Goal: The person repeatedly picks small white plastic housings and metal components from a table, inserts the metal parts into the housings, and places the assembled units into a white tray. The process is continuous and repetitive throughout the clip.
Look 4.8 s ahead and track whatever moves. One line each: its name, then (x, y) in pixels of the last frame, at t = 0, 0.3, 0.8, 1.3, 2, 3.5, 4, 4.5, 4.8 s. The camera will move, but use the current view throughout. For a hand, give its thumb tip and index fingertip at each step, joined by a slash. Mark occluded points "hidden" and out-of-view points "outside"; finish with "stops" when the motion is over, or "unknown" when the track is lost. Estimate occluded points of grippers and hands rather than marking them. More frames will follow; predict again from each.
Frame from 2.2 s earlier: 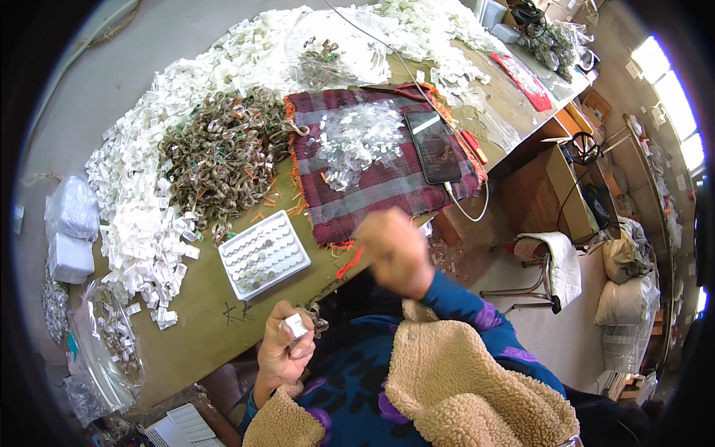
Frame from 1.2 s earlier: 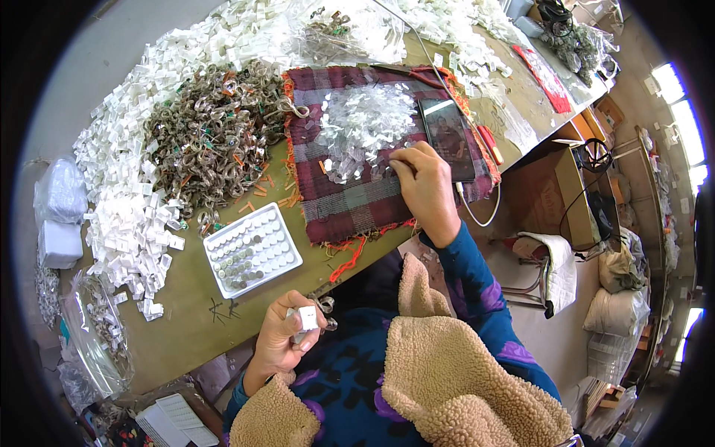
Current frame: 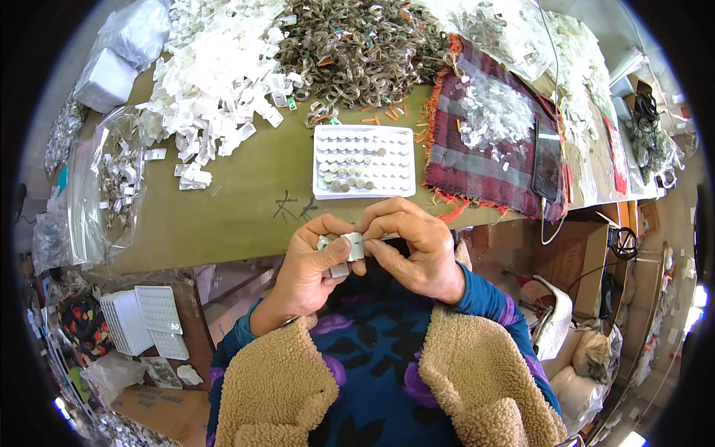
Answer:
white plastic housing with wire: (352, 247) (358, 250) (367, 245) (259, 217) hidden hidden hidden hidden hidden
white plastic housing: hidden hidden hidden hidden hidden (302, 201) (271, 192) (303, 247) (299, 222)
coiled LED wire with green circuit board: hidden hidden hidden hidden hidden (293, 75) (296, 76) (355, 273) (363, 256)
left hand: (339, 239)/(348, 231) (347, 242)/(353, 237) (360, 238)/(363, 235) (280, 213)/(272, 203) (243, 147)/(231, 153) (298, 214)/(306, 202) (274, 205)/(279, 188) (314, 261)/(304, 236) (310, 239)/(301, 220)
right hand: (370, 246)/(370, 236) (375, 251)/(374, 243) (383, 238)/(383, 233) (395, 225)/(393, 217) (390, 234)/(386, 228) (293, 77)/(295, 69) (298, 71)/(297, 66) (329, 262)/(338, 257) (345, 239)/(348, 235)

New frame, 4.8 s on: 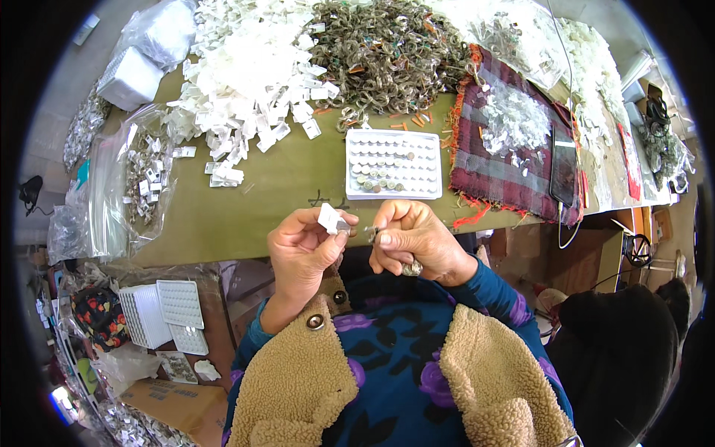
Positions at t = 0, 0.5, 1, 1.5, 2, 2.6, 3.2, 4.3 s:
white plastic housing: (332, 220) (355, 234) (344, 224) (350, 230) (351, 225) (333, 236) (346, 247) (356, 233)
coiled LED wire with green circuit board: (393, 253) (380, 232) (378, 243) (365, 240) (365, 233) (355, 237) (366, 243) hidden
left hand: (342, 237)/(334, 218) (361, 239)/(351, 216) (354, 240)/(347, 219) (361, 246)/(356, 230) (353, 238)/(357, 222) (354, 242)/(348, 227) (367, 253)/(349, 242) (360, 245)/(368, 241)
right hand: (377, 236)/(379, 233) (375, 213)/(374, 214) (369, 241)/(367, 236) (370, 247)/(369, 238) (371, 237)/(373, 234) (377, 243)/(368, 236) (378, 252)/(384, 241) (375, 265)/(365, 247)

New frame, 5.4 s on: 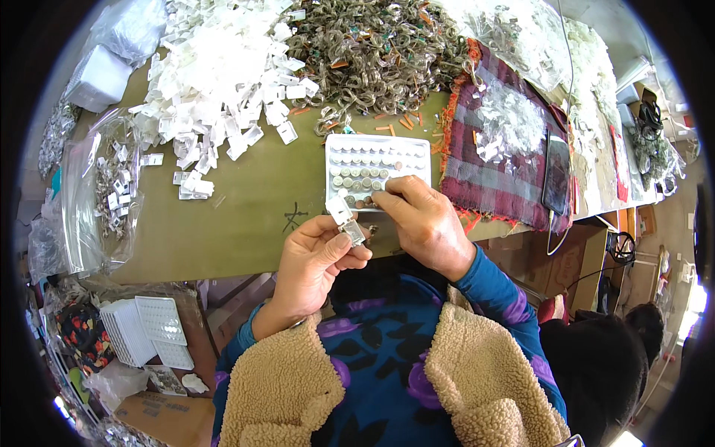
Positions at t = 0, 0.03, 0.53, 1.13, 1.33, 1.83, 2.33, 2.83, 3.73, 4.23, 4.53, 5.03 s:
white plastic housing: (345, 220) (345, 220) (349, 237) (350, 223) (351, 216) (348, 227) (351, 223) (323, 226) (360, 257) (383, 255) (375, 254) (386, 253)
coiled LED wire with green circuit board: (368, 232) (367, 233) (364, 251) (369, 250) (370, 249) (374, 248) hidden hidden hidden hidden hidden hidden
small clear plastic tab: hidden hidden hidden hidden hidden hidden hidden hidden hidden hidden (473, 175) (411, 240)
silver button battery: (398, 165) (398, 165) (398, 165) (398, 165) (398, 165) (398, 165) (355, 238) hidden hidden hidden hidden hidden
left hand: (340, 233)/(351, 216) (340, 234)/(351, 217) (339, 253)/(355, 236) (348, 246)/(358, 231) (350, 237)/(358, 226) (350, 240)/(359, 227) (345, 244)/(360, 230) (331, 243)/(340, 236) (340, 240)/(360, 248) (373, 249)/(380, 241) (365, 249)/(373, 240) (400, 257)/(404, 234)
right hand: (394, 217)/(377, 195) (394, 218)/(377, 198) (371, 256)/(360, 232) (367, 245)/(360, 228) (374, 249)/(362, 230) (406, 172)/(404, 151) (364, 240)/(364, 233) (354, 258)/(336, 242) (373, 280)/(376, 261) (477, 163)/(478, 162) (470, 175)/(472, 172) (426, 229)/(421, 234)

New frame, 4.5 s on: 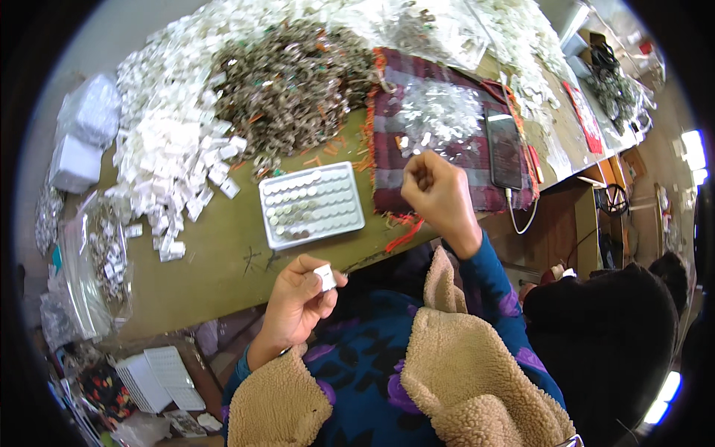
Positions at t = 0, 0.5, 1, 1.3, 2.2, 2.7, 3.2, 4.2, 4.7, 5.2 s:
white plastic housing: (324, 277) (322, 274) hidden hidden hidden hidden hidden (300, 269) (307, 267) (173, 277)
small clear plastic tab: (406, 179) (341, 258) (383, 225) (398, 213) (426, 161) (414, 158) (385, 196) (309, 266) hidden hidden
left hand: (311, 275)/(321, 264) (336, 275)/(332, 255) (373, 235)/(383, 217) (390, 222)/(401, 203) (422, 155)/(423, 152) (412, 159)/(408, 158) (376, 198)/(380, 195) (291, 268)/(305, 247) (299, 267)/(310, 248) (187, 257)/(180, 259)
right hand: (403, 180)/(405, 176) (352, 244)/(350, 250) (388, 221)/(391, 228) (402, 212)/(407, 220) (432, 166)/(427, 163) (416, 162)/(413, 159) (389, 195)/(385, 189) (317, 265)/(314, 257) (325, 261)/(318, 256) (319, 255)/(307, 250)

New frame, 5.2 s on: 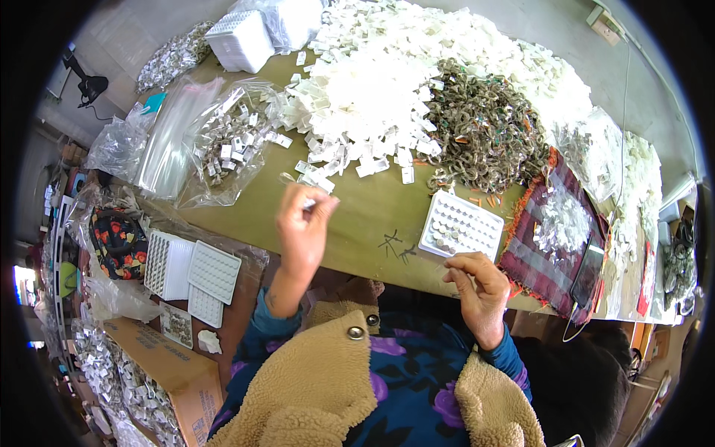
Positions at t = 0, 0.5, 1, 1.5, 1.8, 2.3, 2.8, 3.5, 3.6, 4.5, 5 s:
white plastic housing: (308, 205) (354, 232) (409, 266) (389, 243) (386, 241) (381, 225) (366, 214) (343, 197) (354, 194) (347, 205) (353, 212)
coiled LED wire with green circuit board: (288, 180) (280, 158) (341, 187) (413, 226) (405, 222) hidden hidden hidden hidden (356, 178) (363, 185)
white plastic housing: hidden (320, 173) (440, 278) (402, 239) (399, 236) (393, 217) (393, 195) (353, 185) (369, 186) (360, 199) (365, 205)
coiled LED wire with green circuit board: (441, 180) (441, 180) (441, 180) (441, 180) (436, 183) (465, 179) (424, 212) (416, 206) (407, 214) (393, 238) (392, 239)
left hand: (336, 199)/(329, 196) (319, 178)/(315, 175) (433, 295)/(428, 282) (407, 251)/(417, 242) (402, 243)/(412, 236) (393, 222)/(404, 214) (388, 198)/(404, 196) (368, 194)/(370, 181) (374, 193)/(376, 181) (374, 208)/(373, 199) (381, 215)/(381, 204)
right hand: (452, 271)/(450, 262) (443, 276)/(441, 268) (441, 283)/(441, 280) (468, 209)/(463, 205) (453, 202)/(457, 199) (463, 168)/(467, 167) (423, 196)/(422, 191) (420, 180)/(410, 191) (412, 184)/(402, 198) (395, 218)/(388, 226) (398, 220)/(390, 227)

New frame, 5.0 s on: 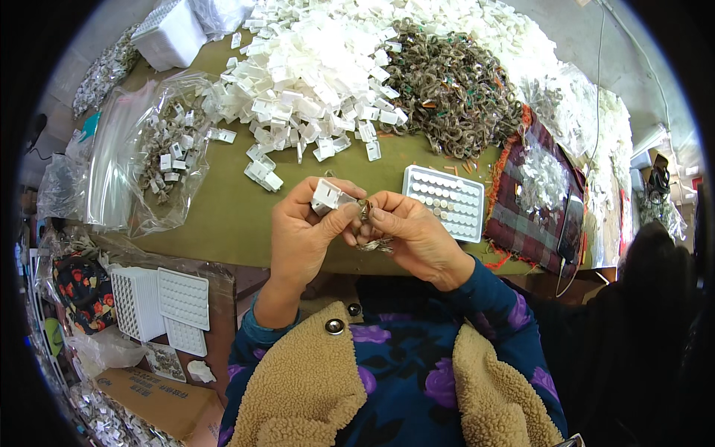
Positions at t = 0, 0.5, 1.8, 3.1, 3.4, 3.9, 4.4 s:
white plastic housing: (320, 207) (320, 217) (320, 257) (330, 247) (340, 256) (335, 248) (338, 249)
coiled LED wire with green circuit board: (326, 174) (337, 181) (326, 207) hidden (334, 223) hidden hidden
white plastic housing: (332, 196) (335, 218) (337, 257) (347, 235) (363, 252) (349, 237) (358, 237)
coiled LED wire with green circuit board: (370, 229) (382, 248) (377, 248) (369, 241) (374, 237) (377, 248) (371, 248)
left hand: (353, 205)/(350, 192) (357, 221)/(357, 210) (356, 248)/(355, 236) (365, 248)/(362, 243) (372, 252)/(368, 246) (371, 249)/(370, 243) (370, 250)/(371, 241)
right hand: (374, 207)/(365, 215) (381, 226)/(378, 238) (389, 250)/(391, 248) (384, 238)/(382, 224) (389, 234)/(388, 221) (399, 228)/(389, 226) (384, 243)/(379, 233)

